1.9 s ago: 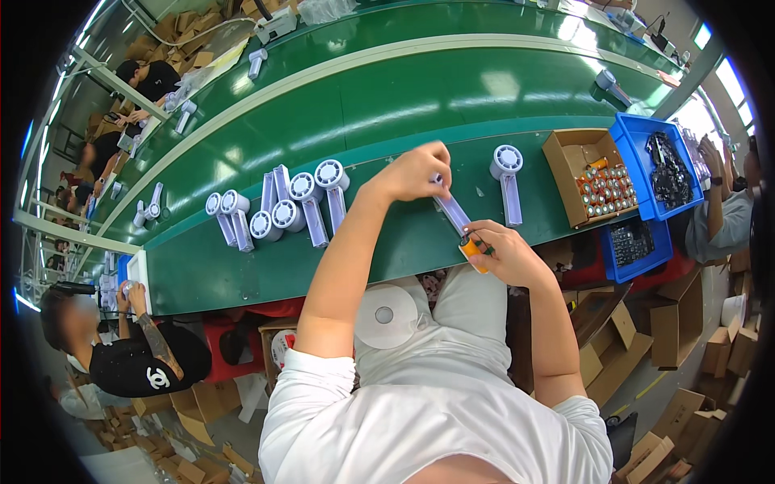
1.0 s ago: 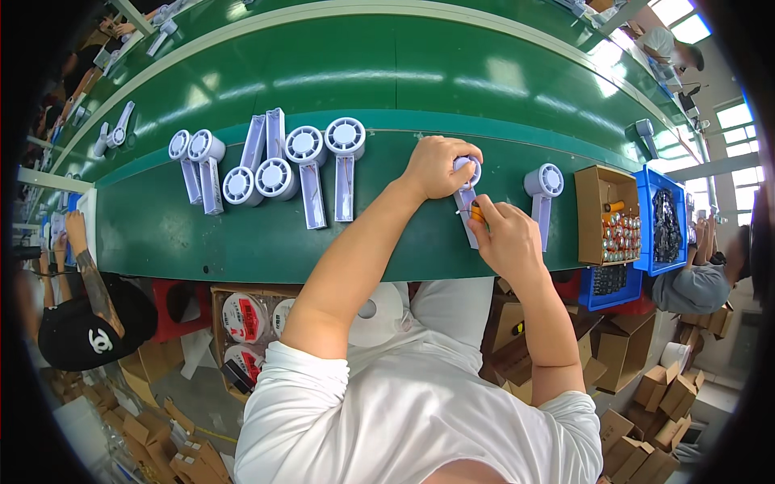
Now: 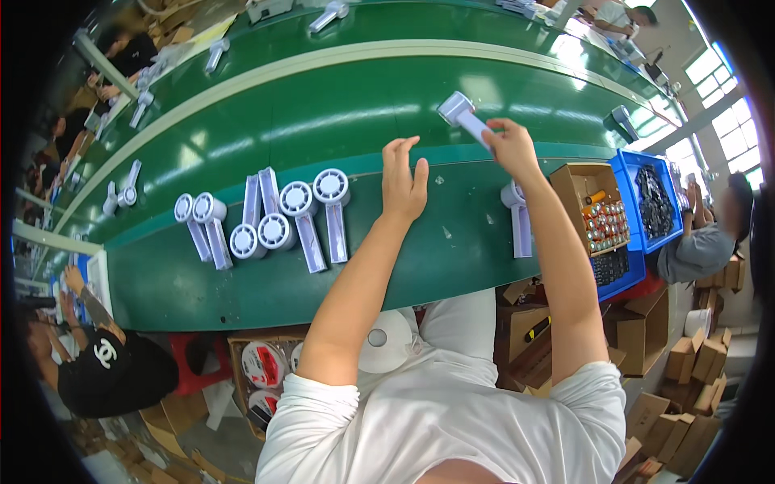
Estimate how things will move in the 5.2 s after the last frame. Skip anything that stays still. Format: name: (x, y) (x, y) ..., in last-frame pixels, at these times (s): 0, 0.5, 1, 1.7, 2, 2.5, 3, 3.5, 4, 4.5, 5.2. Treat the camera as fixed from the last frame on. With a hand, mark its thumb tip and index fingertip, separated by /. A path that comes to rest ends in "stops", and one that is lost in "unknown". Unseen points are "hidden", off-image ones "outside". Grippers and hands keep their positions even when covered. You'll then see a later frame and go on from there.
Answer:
lavender handheld fan housing: (466, 119) (589, 107) stops
lavender handheld fan housing: (518, 214) (518, 214) (477, 210) (459, 223) (459, 223) (459, 223) (459, 223) (459, 223) (459, 223) (459, 223) (448, 215)
white double-sided tape roll: (383, 339) (383, 339) (383, 339) (380, 341) (408, 323) (404, 323) (384, 307) (400, 309) (419, 323) (374, 332) (384, 336)
orange battery with wire: (541, 163) (598, 115) stops
orange battery with wire: hidden hidden (571, 187) (554, 233) (493, 277) (460, 328) (456, 296) (444, 315) (473, 261) (499, 209) (491, 214)
left hand: (424, 159)/(416, 138) (463, 187)/(454, 158) (476, 204)/(463, 167) (408, 368)/(397, 330) (428, 365)/(379, 300) (440, 379)/(382, 299) (426, 339)/(373, 287) (440, 343)/(408, 292) (461, 357)/(442, 301) (405, 369)/(394, 332) (442, 223)/(446, 218)
right hand: (485, 138)/(490, 127) (596, 172)/(596, 172) (586, 191)/(584, 189) (593, 245)/(580, 217) (529, 307)/(501, 272) (443, 349)/(450, 345) (462, 339)/(465, 310) (456, 344)/(464, 314) (497, 290)/(504, 267) (520, 214)/(512, 206) (514, 222)/(506, 206)

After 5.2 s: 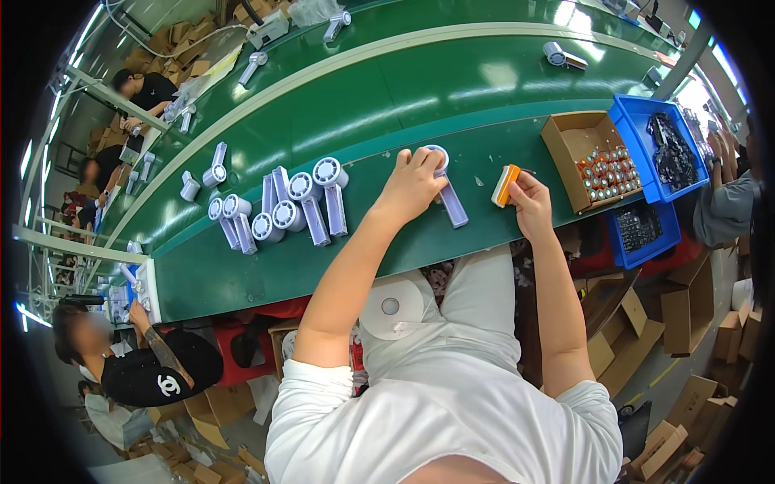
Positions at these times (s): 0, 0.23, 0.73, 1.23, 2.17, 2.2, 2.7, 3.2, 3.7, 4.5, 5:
lavender handheld fan housing: (444, 184) (457, 190) (454, 187) (462, 190) (513, 64) stops
lavender handheld fan housing: (332, 191) (332, 191) (332, 191) (332, 191) (336, 193) (337, 190) (452, 180) (452, 187) (436, 183) stops
white double-sided tape roll: (391, 306) (391, 306) (391, 306) (391, 306) (391, 306) (391, 306) (391, 306) (391, 306) (391, 306) (404, 314) (381, 252)
orange battery with wire: (506, 185) (510, 186) (492, 194) (454, 194) (501, 111) (502, 108) (522, 71) stops
orange battery with wire: hidden hidden hidden hidden hidden hidden hidden hidden (580, 105) (503, 181) (449, 262)
left hand: (438, 191)/(441, 186) (451, 192)/(448, 180) (442, 157)/(445, 146) (445, 160)/(445, 145) (446, 157)/(451, 151) (447, 157)/(451, 151) (420, 137)/(421, 128) (447, 175)/(445, 142) (451, 305)/(453, 289) (409, 349)/(395, 296) (428, 293)/(353, 234)
right hand: (511, 182)/(503, 169) (514, 182)/(507, 169) (492, 196)/(497, 170) (459, 206)/(452, 183) (333, 193)/(331, 158) (332, 190)/(332, 155) (445, 170)/(444, 135) (586, 141)/(598, 138) (585, 112)/(588, 107) (495, 180)/(506, 170) (420, 267)/(424, 261)

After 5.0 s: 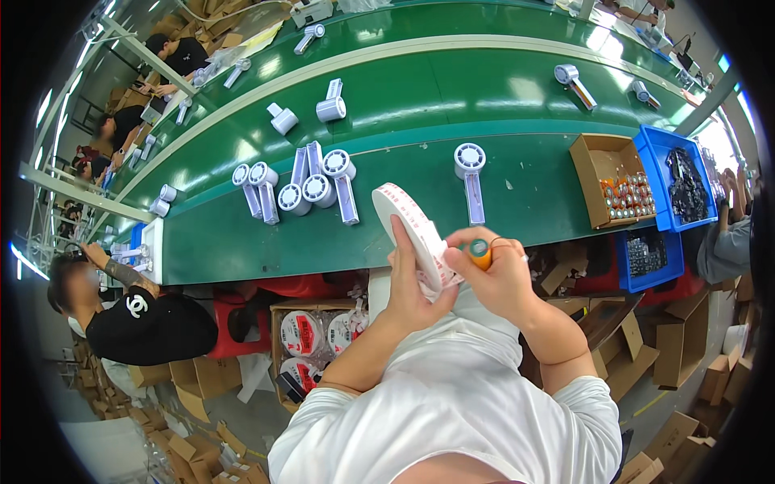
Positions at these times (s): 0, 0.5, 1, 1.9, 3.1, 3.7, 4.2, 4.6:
lavender handheld fan housing: (471, 178) (471, 178) (471, 178) (471, 178) (484, 186) (477, 194) (488, 209) (491, 204)
white double-sided tape roll: (413, 237) (407, 233) (411, 236) (408, 294) stops
orange battery with wire: (480, 254) (475, 248) (472, 260) (529, 190) (531, 195) (535, 206) (506, 225) (504, 226)
left hand: (452, 282)/(389, 215) (431, 259)/(384, 208) (453, 276)/(411, 213) (434, 331)/(426, 286) (471, 188)/(473, 179) (471, 161)/(475, 157) (470, 170)/(475, 166) (468, 165)/(473, 152)
right hand: (452, 256)/(456, 250) (468, 260)/(471, 227) (470, 265)/(480, 231) (531, 182)/(529, 172) (542, 187)/(542, 176) (533, 195)/(542, 175) (486, 219)/(481, 193) (485, 219)/(482, 185)

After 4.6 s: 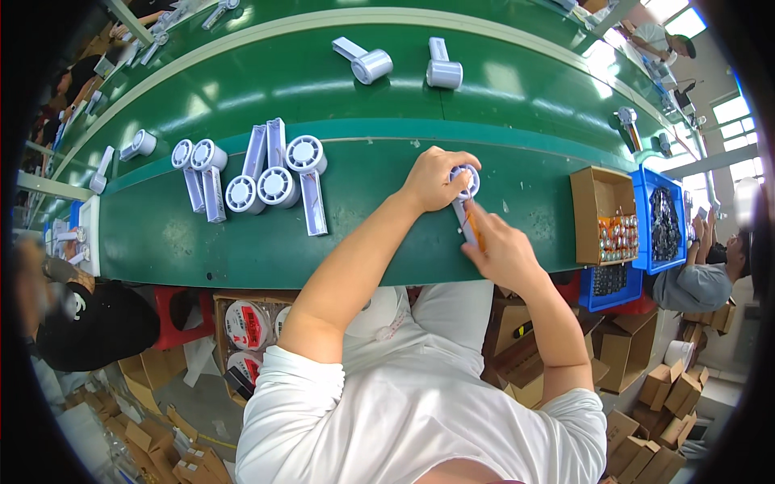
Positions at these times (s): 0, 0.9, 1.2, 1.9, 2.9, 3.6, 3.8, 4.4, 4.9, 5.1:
lavender handheld fan housing: (463, 201) (611, 138) stops
lavender handheld fan housing: (443, 67) (473, 54) (418, 112) (430, 133) (436, 160) stops
lavender handheld fan housing: (366, 62) (366, 62) (366, 62) (511, 157) (532, 206) stops
white double-sided tape roll: (373, 307) (373, 307) (373, 307) (373, 307) (373, 307) (360, 303) (372, 324) (367, 314) (428, 333) (421, 304)
orange battery with wire: (475, 227) (606, 150) (606, 150) (606, 150) (606, 150) (606, 150) (606, 150) hidden hidden hidden
orange battery with wire: hidden hidden hidden hidden (645, 188) (541, 255) (484, 294) (501, 308) (522, 314) (527, 326)
left hand: (468, 178)/(474, 161) (453, 143)/(423, 106) (447, 133)/(400, 105) (444, 135)/(405, 103) (454, 286)/(457, 252) (389, 333)/(383, 293) (425, 334)/(417, 303) (414, 330)/(404, 301) (420, 367)/(416, 301) (431, 360)/(394, 274)
right hand: (475, 242)/(478, 203) (464, 69)/(481, 57) (436, 61)/(449, 78) (522, 125)/(511, 126) (644, 187)/(644, 185) (543, 265)/(554, 203) (487, 312)/(486, 265) (509, 317)/(488, 284) (519, 326)/(521, 282) (494, 327)/(506, 317)

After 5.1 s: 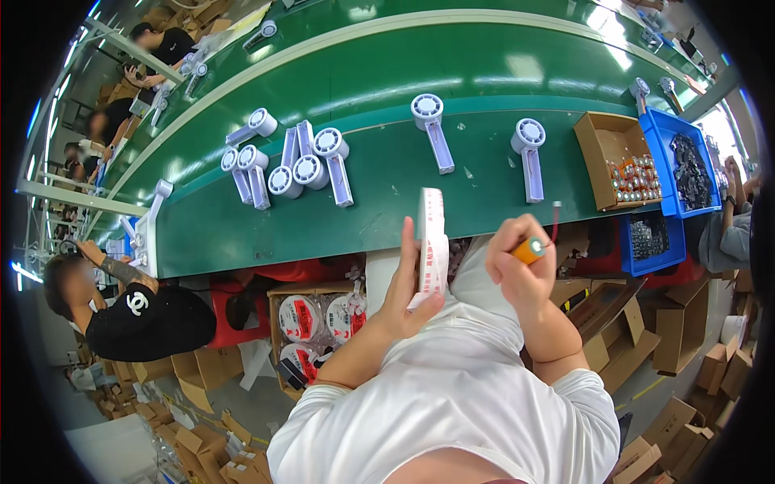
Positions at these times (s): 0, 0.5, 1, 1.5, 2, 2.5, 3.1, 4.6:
lavender handheld fan housing: (432, 128) (432, 128) (432, 128) (432, 128) (432, 128) (432, 128) (432, 128) (454, 150)
white double-sided tape roll: (431, 246) (418, 238) (352, 206) (400, 206) (413, 206) (417, 213) (426, 240) (405, 276)
orange battery with wire: (528, 250) (481, 275) (555, 301) (528, 222) (497, 235) (504, 226) (564, 184) (481, 205)
red-printed tape backing strip: hidden (443, 296) (462, 286) (491, 258) hidden hidden hidden hidden
left hand: (443, 297)/(405, 222) (444, 286)/(392, 209) (346, 217)/(341, 187) (428, 235)/(384, 178) (454, 243)/(402, 180) (458, 262)/(422, 197) (467, 287)/(451, 227) (452, 133)/(448, 119)
right hand: (495, 253)/(505, 243) (448, 271)/(457, 266) (508, 282)/(517, 283) (509, 229)/(520, 213) (490, 246)/(491, 215) (499, 234)/(507, 206) (558, 186)/(562, 176) (482, 214)/(476, 189)

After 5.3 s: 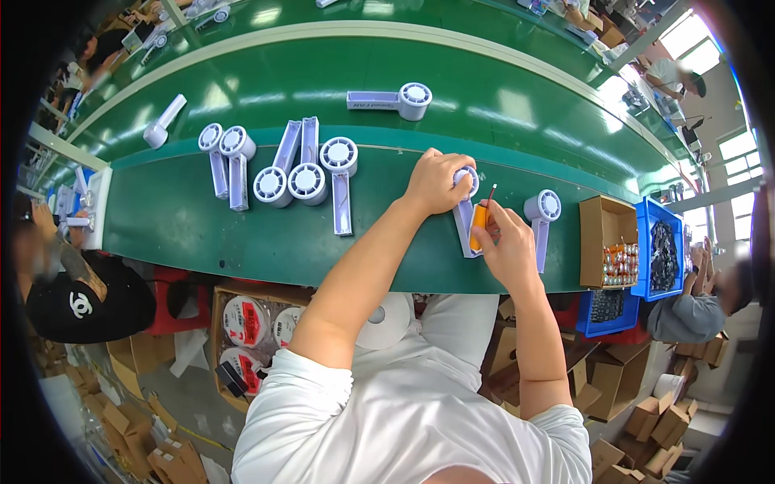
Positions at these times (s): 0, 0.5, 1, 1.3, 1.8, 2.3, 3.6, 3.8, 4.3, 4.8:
lavender handheld fan housing: (464, 207) (468, 202) (536, 127) stops
lavender handheld fan housing: (392, 100) (392, 100) (392, 100) (439, 93) (515, 235) (496, 229) (448, 202) stops
white double-sided tape roll: (380, 318) (380, 318) (380, 318) (380, 318) (380, 318) (380, 318) (438, 324) (447, 305) (416, 269) (408, 266)
orange battery with wire: hidden hidden hidden hidden hidden hidden (585, 232) (548, 285) (507, 284) (532, 293)
left hand: (468, 178)/(470, 169) (467, 173)/(471, 157) (445, 154)/(446, 131) (425, 144)/(423, 129) (463, 174)/(467, 147) (469, 210)/(480, 173) (428, 361)/(428, 289) (417, 341)/(436, 260) (444, 311)/(393, 230) (440, 299)/(400, 239)
right hand: (478, 229)/(483, 201) (469, 238)/(470, 207) (522, 95)/(545, 81) (443, 124)/(444, 96) (497, 228)/(479, 209) (606, 235)/(607, 229) (599, 236)/(597, 215) (577, 280)/(562, 247) (525, 256)/(495, 262) (548, 286)/(512, 264)

